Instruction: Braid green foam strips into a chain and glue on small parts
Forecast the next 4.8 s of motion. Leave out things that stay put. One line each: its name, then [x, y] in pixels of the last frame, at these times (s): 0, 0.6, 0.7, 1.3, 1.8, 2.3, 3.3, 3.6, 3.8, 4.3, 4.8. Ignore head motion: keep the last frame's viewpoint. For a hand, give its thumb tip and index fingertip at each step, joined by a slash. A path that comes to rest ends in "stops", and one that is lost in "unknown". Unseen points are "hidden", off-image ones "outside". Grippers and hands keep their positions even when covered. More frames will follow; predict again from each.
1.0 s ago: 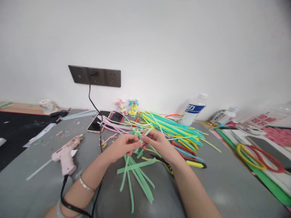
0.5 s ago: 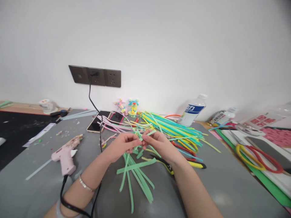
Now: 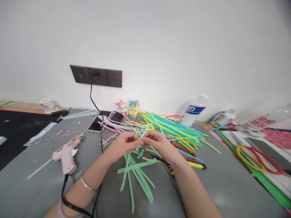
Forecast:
light green fuzzy strip: [140, 139] [142, 140] [141, 138] [142, 139] [143, 138] [142, 137] [144, 141] [144, 143] [143, 144] [141, 141] [140, 136]
left hand: [144, 141]/[137, 146] [143, 138]/[144, 147] [142, 137]/[146, 146] [146, 144]/[137, 153] [145, 146]/[145, 142] [140, 135]/[138, 148] [145, 142]/[146, 148] [146, 144]/[146, 151] [146, 143]/[144, 151] [142, 138]/[141, 145] [140, 132]/[140, 136]
right hand: [141, 138]/[143, 142] [142, 137]/[144, 141] [142, 136]/[144, 140] [141, 136]/[142, 139] [144, 131]/[146, 136] [144, 131]/[146, 136] [142, 135]/[143, 138] [140, 139]/[140, 140] [139, 138]/[140, 139] [142, 135]/[142, 137] [140, 138]/[140, 140]

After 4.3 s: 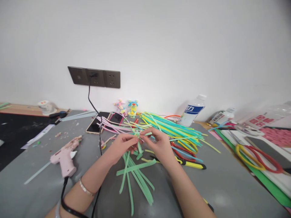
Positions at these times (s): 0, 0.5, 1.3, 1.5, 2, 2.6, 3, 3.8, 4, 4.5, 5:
light green fuzzy strip: [140, 142] [138, 137] [138, 135] [138, 135] [139, 136] [139, 137] [138, 143] [138, 150] [138, 147] [138, 147] [139, 153]
left hand: [140, 139]/[140, 146] [139, 133]/[139, 138] [137, 132]/[136, 133] [139, 136]/[137, 133] [138, 137]/[137, 137] [136, 137]/[135, 139] [141, 139]/[141, 144] [143, 145]/[139, 148] [142, 141]/[139, 144] [139, 138]/[135, 145] [142, 145]/[138, 149]
right hand: [141, 136]/[141, 138] [139, 139]/[139, 141] [141, 137]/[137, 137] [142, 135]/[139, 135] [143, 136]/[140, 135] [143, 135]/[144, 136] [141, 141]/[143, 141] [139, 139]/[139, 140] [141, 137]/[139, 139] [140, 138]/[141, 141] [140, 148]/[140, 144]

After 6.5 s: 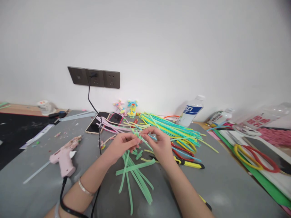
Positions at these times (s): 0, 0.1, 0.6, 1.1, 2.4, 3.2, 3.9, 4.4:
light green fuzzy strip: [139, 139] [140, 140] [139, 144] [139, 147] [139, 147] hidden hidden hidden
light green fuzzy strip: [149, 146] [149, 146] [152, 139] [154, 134] [155, 129] [154, 129] [153, 131] [153, 131]
left hand: [141, 139]/[138, 147] [141, 139]/[138, 146] [136, 144]/[136, 146] [135, 146]/[137, 146] [133, 147]/[139, 146] [137, 152]/[140, 152] [136, 136]/[136, 135] [137, 135]/[136, 134]
right hand: [143, 134]/[143, 136] [143, 134]/[143, 137] [143, 143]/[145, 143] [148, 133]/[156, 139] [149, 127]/[149, 128] [148, 128]/[148, 128] [143, 130]/[145, 133] [143, 133]/[146, 133]

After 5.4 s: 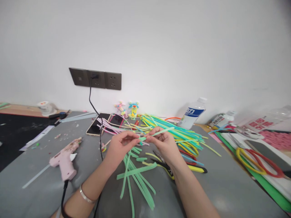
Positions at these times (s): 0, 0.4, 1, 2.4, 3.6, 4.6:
light green fuzzy strip: [156, 134] [156, 133] [156, 132] [159, 142] [154, 141] [143, 149]
left hand: [139, 140]/[139, 139] [140, 141]/[140, 137] [138, 138]/[138, 137] [138, 140]/[140, 140] [143, 140]/[140, 145] [135, 132]/[136, 135]
right hand: [147, 137]/[151, 135] [147, 135]/[151, 134] [149, 134]/[150, 132] [151, 136]/[150, 142] [144, 141]/[142, 143] [137, 145]/[134, 137]

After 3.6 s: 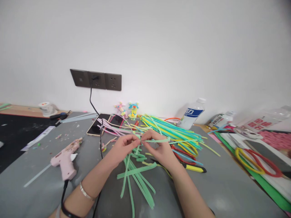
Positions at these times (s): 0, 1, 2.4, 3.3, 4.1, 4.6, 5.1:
light green fuzzy strip: [154, 141] [143, 149] [151, 134] [147, 138] [144, 144] [144, 149] [144, 149]
left hand: [142, 140]/[140, 145] [135, 132]/[136, 135] [142, 142]/[140, 142] [144, 144]/[144, 151] [143, 143]/[141, 147] [143, 147]/[142, 155] [145, 152]/[144, 155]
right hand: [143, 141]/[142, 143] [137, 145]/[133, 137] [146, 135]/[145, 138] [143, 142]/[143, 143] [142, 140]/[143, 143] [143, 145]/[141, 147] [144, 144]/[142, 148]

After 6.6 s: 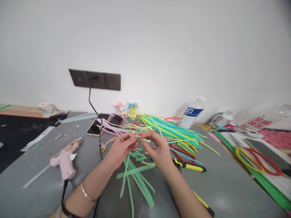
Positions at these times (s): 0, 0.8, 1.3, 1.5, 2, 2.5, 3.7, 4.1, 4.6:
light green fuzzy strip: [140, 139] [137, 138] [143, 139] [145, 141] [143, 145] [142, 149] [141, 150] [142, 151] [141, 147]
left hand: [139, 136]/[135, 143] [137, 134]/[134, 136] [140, 139]/[139, 141] [143, 144]/[143, 147] [144, 149]/[145, 153] [144, 147]/[145, 153] [143, 148]/[143, 153] [144, 148]/[144, 153] [144, 145]/[145, 148]
right hand: [140, 140]/[139, 139] [138, 143]/[137, 144] [145, 136]/[145, 142] [146, 135]/[147, 142] [142, 141]/[144, 145] [141, 143]/[144, 146] [142, 145]/[144, 144] [143, 144]/[146, 144] [144, 140]/[147, 142]

